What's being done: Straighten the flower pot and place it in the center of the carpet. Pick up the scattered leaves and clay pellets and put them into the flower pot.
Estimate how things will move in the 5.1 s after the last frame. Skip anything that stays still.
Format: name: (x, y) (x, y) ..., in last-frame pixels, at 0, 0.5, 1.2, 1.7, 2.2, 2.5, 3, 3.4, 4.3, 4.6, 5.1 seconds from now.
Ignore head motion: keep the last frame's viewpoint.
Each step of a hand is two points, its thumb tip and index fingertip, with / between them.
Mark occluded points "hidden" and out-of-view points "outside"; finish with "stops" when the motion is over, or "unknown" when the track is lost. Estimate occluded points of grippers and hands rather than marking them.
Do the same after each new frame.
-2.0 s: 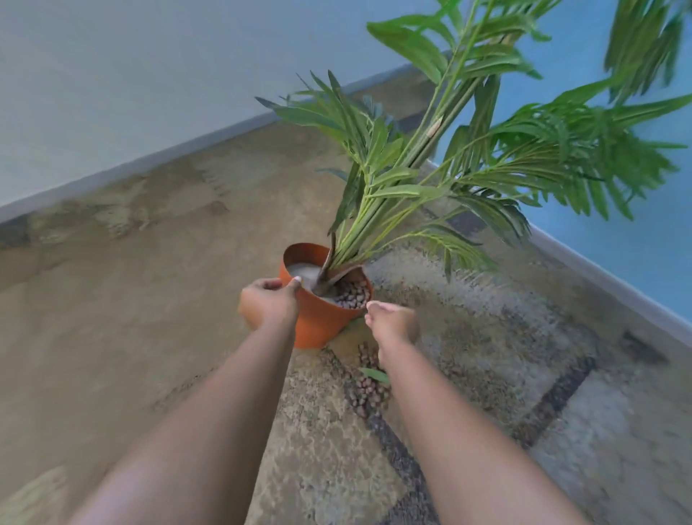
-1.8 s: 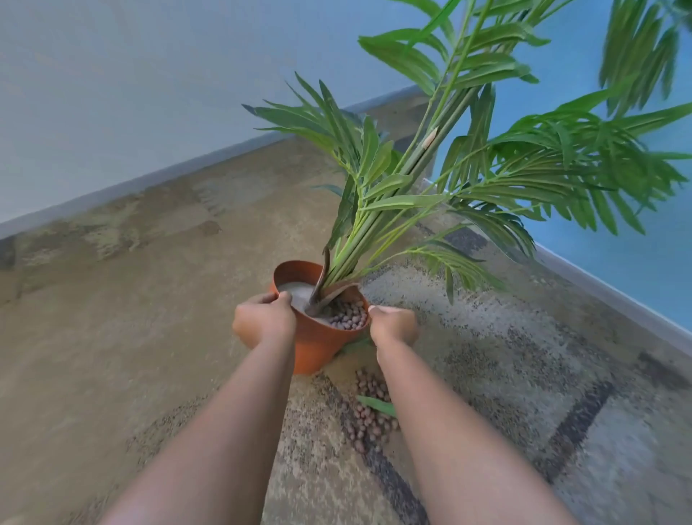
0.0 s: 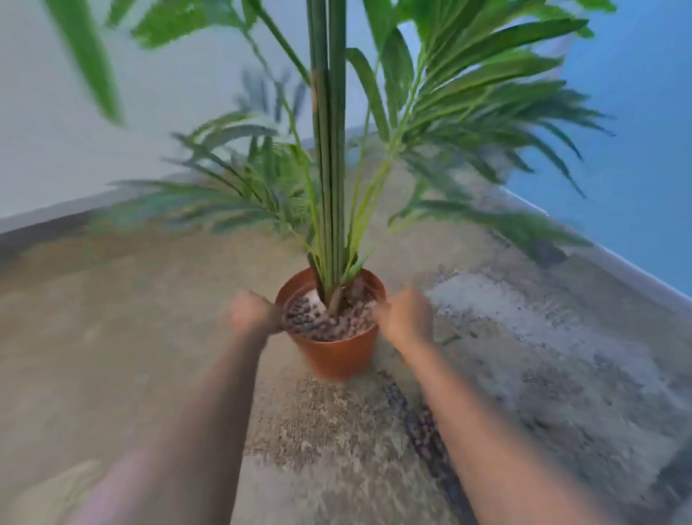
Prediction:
orange flower pot with palm plant: (332, 323) (309, 329) (305, 334) stops
bright green loose leaf: (469, 420) (469, 420) (469, 420) (469, 420) (469, 420) (470, 424) (472, 431) (467, 429) (336, 333) stops
dark green loose leaf: (429, 351) (429, 351) (429, 351) (429, 351) (429, 351) (429, 351) (429, 351) (429, 351) (429, 351) (421, 349) (400, 315)
right hand: (379, 310)/(388, 316) (388, 334)/(413, 323) (347, 294)/(346, 293) (352, 327)/(356, 334) (359, 320)/(358, 330) (358, 318)/(359, 330) (461, 422)/(463, 417) (468, 430)/(464, 418) (398, 308)/(397, 305) (445, 338)/(434, 331) (394, 320)/(390, 307)

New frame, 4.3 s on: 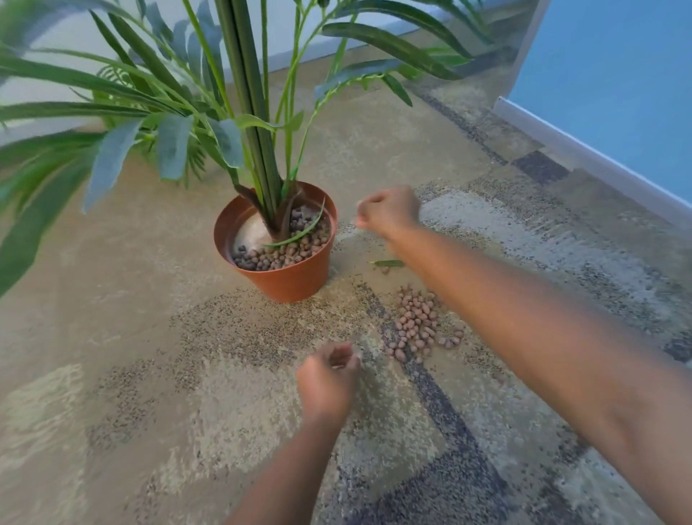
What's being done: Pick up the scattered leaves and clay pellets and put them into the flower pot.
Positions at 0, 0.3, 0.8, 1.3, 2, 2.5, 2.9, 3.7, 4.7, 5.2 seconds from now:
dark green loose leaf: (389, 263) (401, 262) (372, 217) (265, 261) stops
left hand: (354, 357)/(352, 345) (352, 337)/(348, 330) (320, 357)/(318, 349) (352, 349)/(353, 342) (402, 362)/(390, 326) (401, 355)/(404, 342) (377, 288)/(381, 295) (379, 301)/(380, 293) (400, 366)/(404, 368) (391, 359)/(400, 361)
right hand: (374, 212)/(373, 211) (427, 250)/(416, 245) (367, 221)/(364, 209) (391, 222)/(379, 221) (450, 349)/(442, 322) (463, 343)/(454, 333) (413, 285)/(408, 270) (442, 278)/(438, 271) (447, 323)/(441, 325) (329, 208)/(317, 199)

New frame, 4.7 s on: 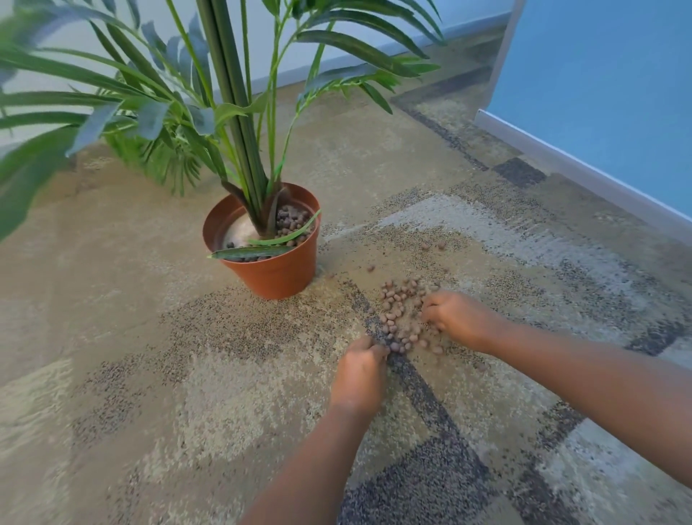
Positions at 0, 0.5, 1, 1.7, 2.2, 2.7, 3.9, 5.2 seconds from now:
left hand: (382, 356)/(387, 358) (374, 349)/(383, 351) (350, 295)/(356, 293) (299, 262)/(295, 259) (390, 354)/(386, 330) (381, 355)/(388, 338) (372, 339)/(387, 335) (377, 335)/(377, 327)
right hand: (429, 314)/(424, 318) (309, 199)/(298, 191) (394, 225)/(387, 223) (486, 296)/(488, 298) (531, 365)/(536, 359) (494, 326)/(494, 321) (486, 374)/(472, 374) (433, 344)/(423, 348)

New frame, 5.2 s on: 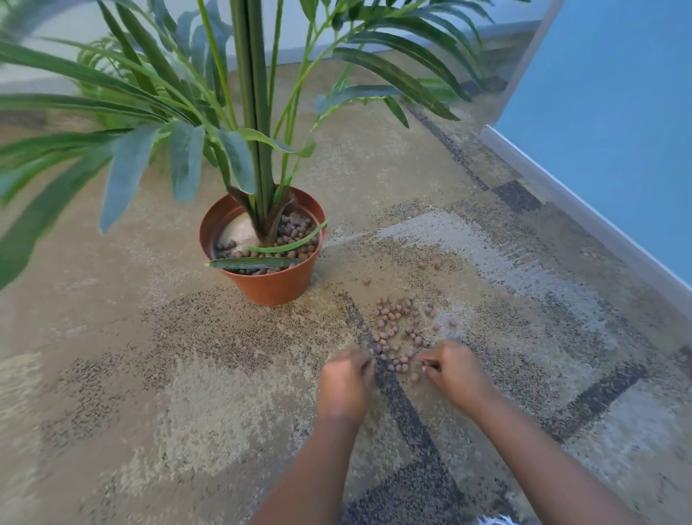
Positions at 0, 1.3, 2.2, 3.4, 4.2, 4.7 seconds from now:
bunch of brown clay pellets: (400, 334) (400, 334) (400, 334) (400, 334) (400, 334) (394, 320)
left hand: (372, 358)/(372, 349) (377, 363)/(367, 342) (377, 362)/(378, 355) (376, 340)/(370, 328) (365, 360)/(373, 343) (356, 321)/(341, 285)
right hand: (424, 369)/(414, 373) (413, 347)/(413, 346) (382, 365)/(380, 354) (379, 465)/(372, 450) (411, 361)/(402, 355) (384, 337)/(405, 304)

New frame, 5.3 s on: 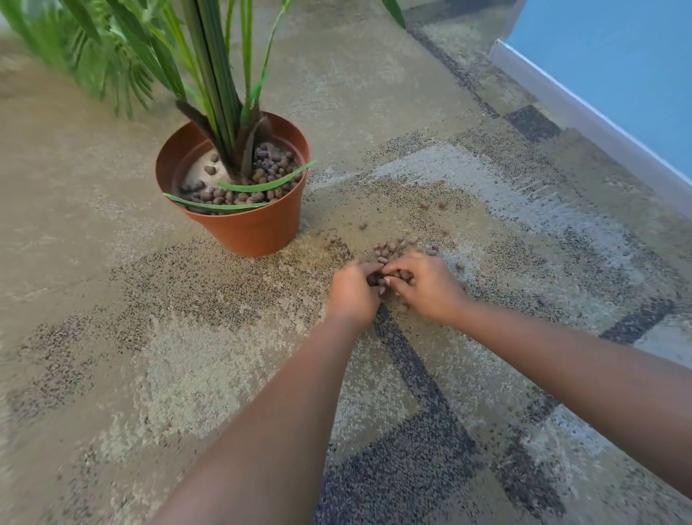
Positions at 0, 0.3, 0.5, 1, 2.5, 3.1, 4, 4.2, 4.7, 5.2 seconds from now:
bunch of brown clay pellets: (389, 273) (376, 274) (345, 205) (242, 187) (240, 194) stops
left hand: (379, 288)/(384, 266) (382, 277)/(378, 264) (357, 210)/(350, 196) (217, 190)/(222, 169) (370, 305)/(374, 275) (356, 290)/(357, 279) (371, 292)/(375, 289) (388, 297)/(384, 294) (374, 289)/(374, 291) (255, 170)/(233, 163)
right hand: (389, 281)/(382, 271) (384, 272)/(376, 261) (357, 202)/(351, 189) (274, 177)/(264, 187) (377, 270)/(366, 248) (399, 252)/(390, 258) (410, 358)/(406, 354) (422, 316)/(416, 311) (400, 306)/(392, 298) (304, 170)/(298, 145)

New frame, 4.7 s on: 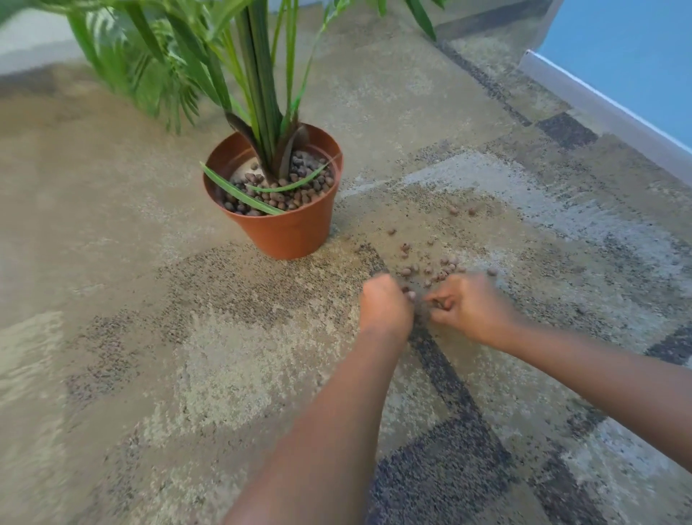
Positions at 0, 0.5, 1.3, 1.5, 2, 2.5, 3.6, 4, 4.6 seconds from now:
left hand: (403, 292)/(403, 294) (293, 175)/(273, 169) (362, 240)/(361, 226) (384, 304)/(378, 288) (388, 317)/(375, 294) (389, 317)/(374, 295) (389, 321)/(378, 307) (386, 328)/(380, 303) (378, 322)/(382, 304)
right hand: (430, 309)/(422, 302) (339, 174)/(334, 151) (385, 238)/(380, 242) (425, 200)/(423, 196) (467, 223)/(451, 207) (415, 217)/(418, 222) (388, 275)/(377, 263) (387, 223)/(389, 229) (356, 194)/(349, 189)

